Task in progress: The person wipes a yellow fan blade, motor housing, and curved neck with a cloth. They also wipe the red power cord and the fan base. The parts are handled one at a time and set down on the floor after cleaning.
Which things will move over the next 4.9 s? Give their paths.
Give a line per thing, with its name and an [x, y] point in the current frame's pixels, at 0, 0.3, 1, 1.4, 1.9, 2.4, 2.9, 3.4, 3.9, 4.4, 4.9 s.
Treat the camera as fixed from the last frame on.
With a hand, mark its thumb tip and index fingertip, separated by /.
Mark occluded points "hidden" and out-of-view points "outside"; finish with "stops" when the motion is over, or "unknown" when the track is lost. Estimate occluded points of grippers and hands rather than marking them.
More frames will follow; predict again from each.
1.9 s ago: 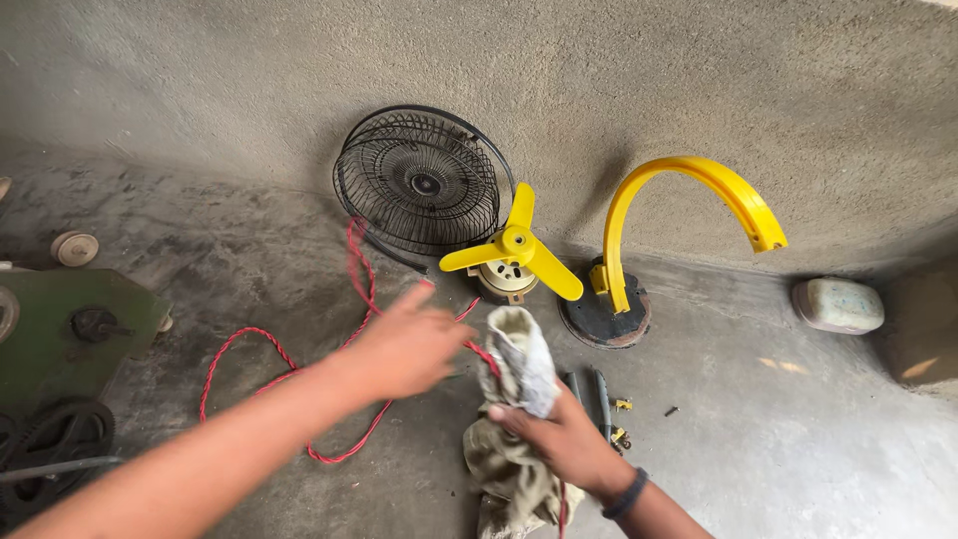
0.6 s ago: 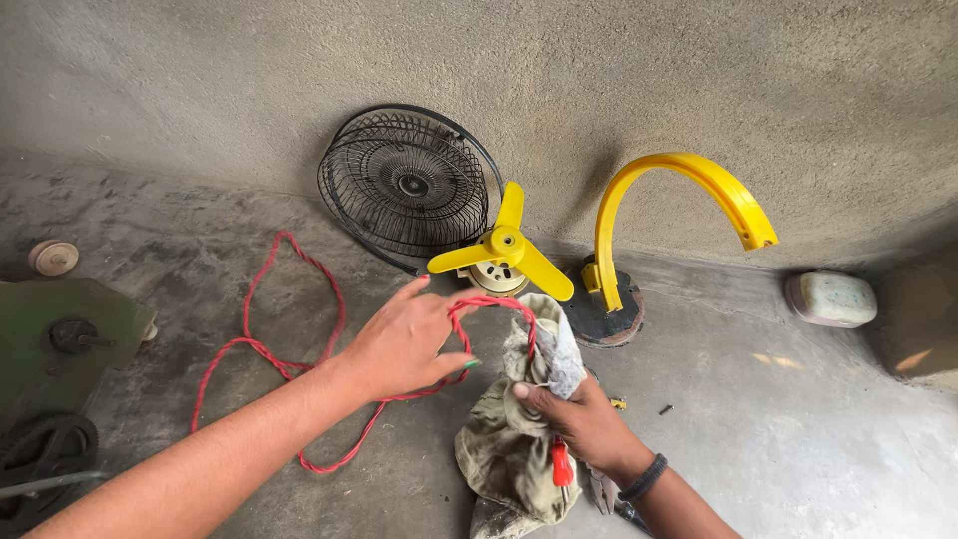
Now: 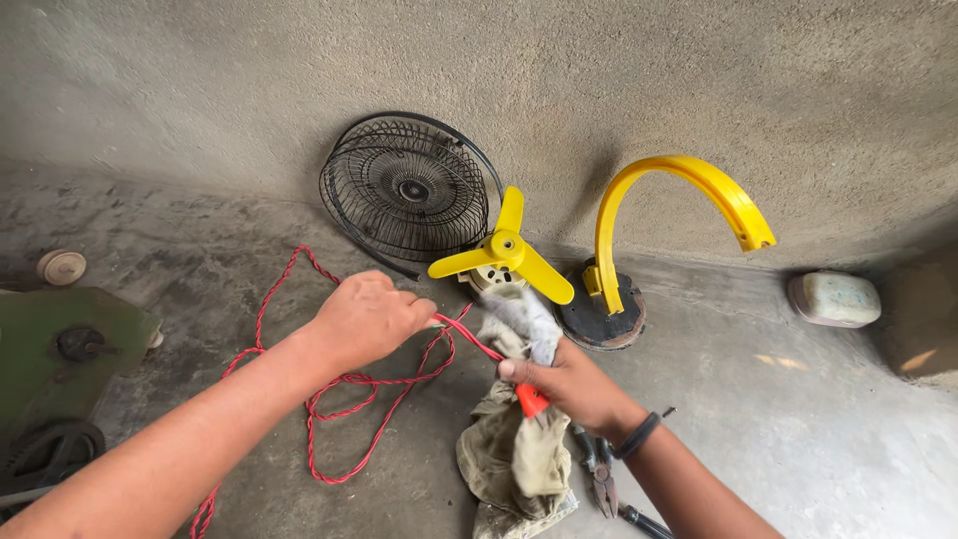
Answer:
dirty beige cloth: [516, 416] [528, 413] [501, 439] [554, 460] [572, 481] [682, 456] [679, 448] [693, 465] [702, 450] [653, 421] [556, 314]
red twisted power cord: [344, 380] [318, 380] [314, 368] [304, 359] stops
yellow curved fan neck with black round base: [609, 214] [609, 214] [609, 214] [609, 214] [609, 214] [609, 214] [628, 230] [607, 275] [451, 360] [453, 380] [460, 408]
left hand: [432, 328]/[414, 320] [335, 277]/[318, 274] [271, 274]/[278, 265] [373, 372]/[403, 341] [556, 500]/[570, 482] [668, 244]/[664, 182] [728, 201]/[739, 180] [775, 176]/[731, 161] [523, 337]/[496, 317] [517, 356]/[486, 329] [515, 350]/[527, 356]
right hand: [494, 370]/[488, 313] [524, 382]/[511, 334] [501, 488]/[486, 441] [559, 508]/[563, 464] [579, 511]/[565, 460] [697, 459]/[703, 433] [682, 447]/[686, 401] [720, 420]/[757, 413] [742, 393]/[729, 400] [745, 368]/[721, 335] [506, 387]/[502, 344]

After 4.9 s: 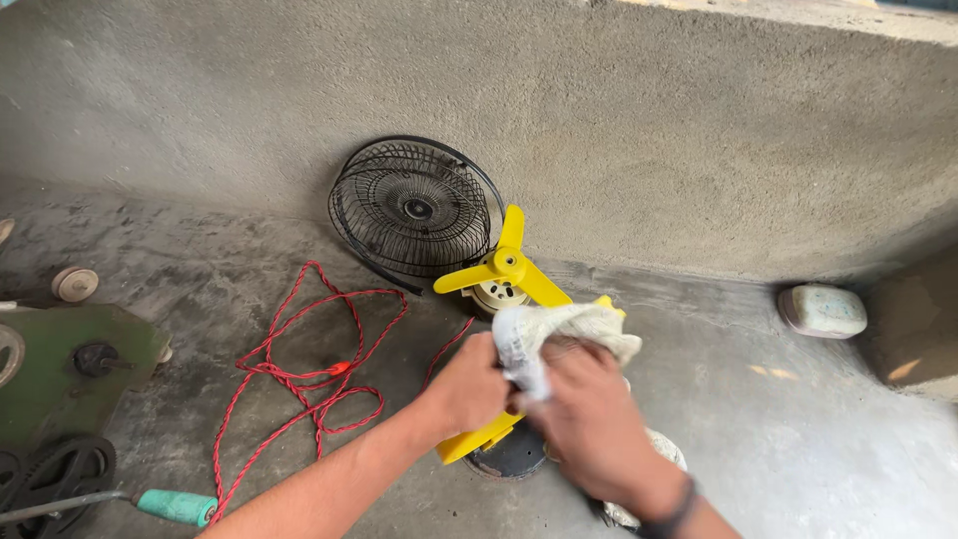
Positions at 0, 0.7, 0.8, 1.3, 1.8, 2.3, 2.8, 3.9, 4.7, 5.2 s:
dirty beige cloth: [569, 337] [665, 428] [664, 425] [692, 424] [641, 409] [572, 360] [598, 378] [616, 368] [620, 423] [568, 331]
yellow curved fan neck with black round base: [476, 427] [538, 389] [538, 389] [538, 389] [574, 381] [516, 404] [525, 397] [524, 399] [583, 410] [507, 415]
left hand: [529, 371]/[540, 376] [681, 395]/[678, 328] [683, 375]/[688, 349] [774, 325]/[768, 304] [542, 397]/[543, 330] [525, 417]/[519, 394] [524, 418]/[516, 399] [527, 411]/[518, 388] [571, 442]/[540, 394] [508, 327]/[498, 312]
right hand: [523, 407]/[518, 366] [800, 371]/[712, 367] [795, 336]/[740, 327] [746, 403]/[721, 399] [674, 459]/[665, 408] [570, 343]/[590, 329] [601, 338]/[611, 333] [680, 285]/[644, 278] [632, 354]/[602, 321] [518, 365]/[525, 297]

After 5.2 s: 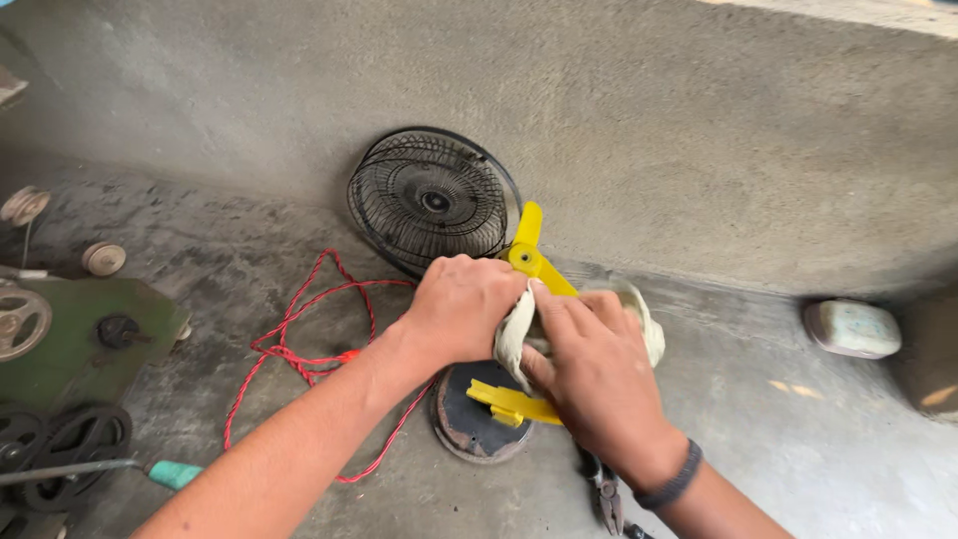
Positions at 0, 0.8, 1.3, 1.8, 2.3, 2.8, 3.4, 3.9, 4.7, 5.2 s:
dirty beige cloth: [576, 326] [545, 391] [572, 354] [558, 411] [567, 401] [567, 418] [574, 432] [622, 375] [543, 442] [628, 369]
yellow curved fan neck with black round base: [509, 401] [530, 359] [495, 356] [527, 359] [524, 353] [521, 347] [545, 362] [502, 352] [545, 355] [513, 347]
left hand: [517, 321]/[508, 305] [485, 342]/[480, 331] [474, 348]/[465, 337] [477, 335]/[475, 333] [488, 343]/[482, 333] [483, 329]/[480, 324] [484, 342]/[478, 329] [488, 341]/[485, 331] [483, 336]/[476, 326] [483, 333]/[474, 326]
right hand: [525, 357]/[536, 289] [557, 397]/[571, 355] [507, 387]/[518, 342] [566, 394]/[567, 359] [546, 374]/[553, 340] [535, 370]/[552, 338] [570, 393]/[584, 350] [519, 358]/[522, 306] [562, 389]/[561, 383] [543, 363]/[544, 308]

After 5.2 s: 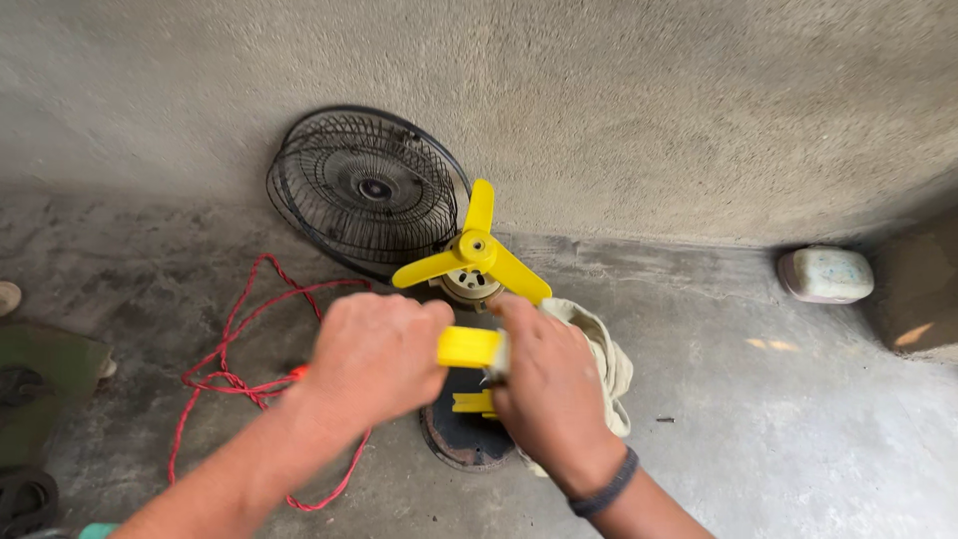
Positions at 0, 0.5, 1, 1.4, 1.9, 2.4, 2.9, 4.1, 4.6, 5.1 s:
dirty beige cloth: [599, 367] [522, 417] [533, 381] [524, 413] [570, 422] [530, 438] [527, 423] [566, 430] [580, 416] [567, 404]
yellow curved fan neck with black round base: [470, 355] [479, 324] [462, 257] [408, 382] [380, 417] [376, 379] [391, 318] [368, 332] [374, 343] [382, 344]
left hand: [433, 345]/[421, 340] [395, 333]/[378, 324] [327, 323]/[293, 291] [377, 417]/[349, 379] [377, 443]/[343, 409] [373, 400]/[340, 364] [422, 438]/[395, 382] [441, 325]/[432, 347] [448, 337]/[438, 358] [455, 337]/[439, 359]
right hand: [505, 369]/[497, 311] [513, 358]/[521, 356] [498, 300]/[511, 299] [443, 407]/[455, 359] [631, 381]/[610, 381] [468, 465]/[456, 419] [465, 456]/[450, 425] [476, 443]/[465, 403] [480, 435]/[471, 386] [560, 391]/[544, 379]

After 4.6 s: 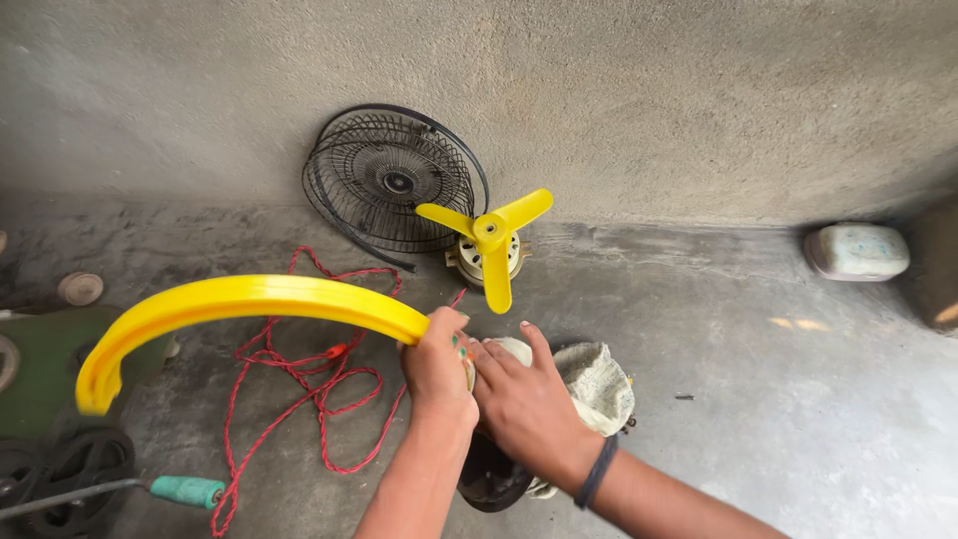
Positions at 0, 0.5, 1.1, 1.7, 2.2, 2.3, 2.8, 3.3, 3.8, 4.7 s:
dirty beige cloth: [576, 389] [562, 376] [574, 391] [532, 395] [533, 376] [548, 381] [550, 403] [550, 403] [556, 401] [575, 413]
yellow curved fan neck with black round base: [386, 317] [392, 317] [396, 320] [370, 336] [400, 319] [394, 336] [373, 335] [376, 336] [371, 337] [365, 325]
left hand: [453, 314]/[443, 332] [458, 313]/[444, 332] [450, 325]/[444, 352] [426, 328]/[425, 358] [461, 330]/[454, 358] [449, 337]/[445, 369] [427, 333]/[425, 355] [434, 357]/[433, 389] [424, 357]/[431, 390] [412, 371]/[403, 394]
right hand: [482, 405]/[474, 360] [555, 363]/[542, 354] [630, 337]/[607, 342] [512, 478]/[494, 444] [565, 396]/[553, 387] [581, 376]/[557, 376] [522, 492]/[513, 455] [515, 498]/[498, 466] [511, 506]/[500, 469] [572, 385]/[558, 375]

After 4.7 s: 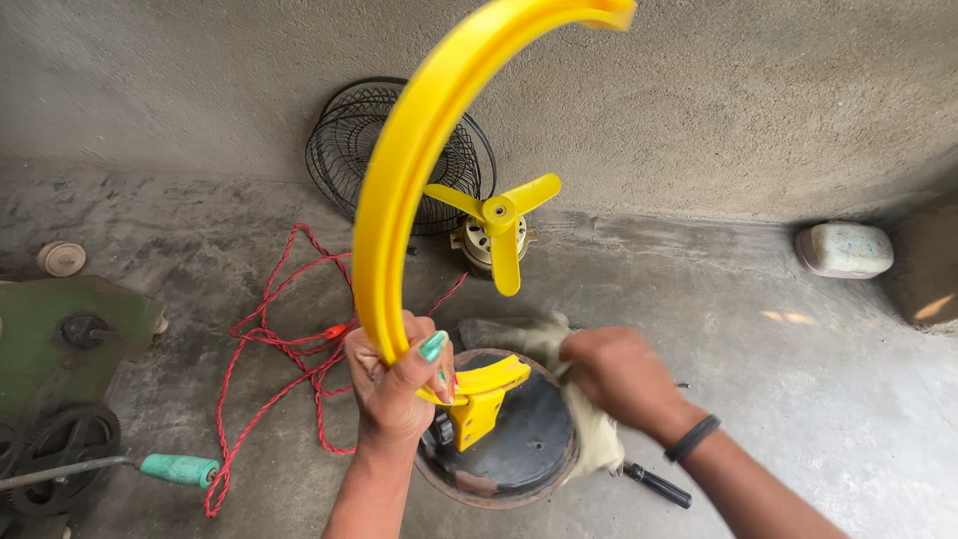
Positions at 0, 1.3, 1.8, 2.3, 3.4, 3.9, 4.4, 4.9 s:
dirty beige cloth: [576, 397] [572, 360] [562, 377] [542, 385] [550, 378] [545, 385] [570, 406] [591, 386]
yellow curved fan neck with black round base: [382, 299] [387, 285] [371, 279] [350, 284] [345, 297] [354, 302] [343, 303] [319, 282]
left hand: [429, 347]/[418, 370] [424, 285]/[431, 320] [405, 282]/[414, 325] [388, 296]/[402, 336] [384, 311]/[404, 359] [386, 313]/[409, 355] [377, 299]/[385, 325] [348, 295]/[378, 312]
right hand: [573, 369]/[561, 359] [546, 428]/[552, 387] [529, 415]/[484, 375] [537, 497]/[517, 439] [456, 509]/[500, 414] [454, 516]/[488, 411] [626, 426]/[620, 418] [639, 407]/[621, 395]

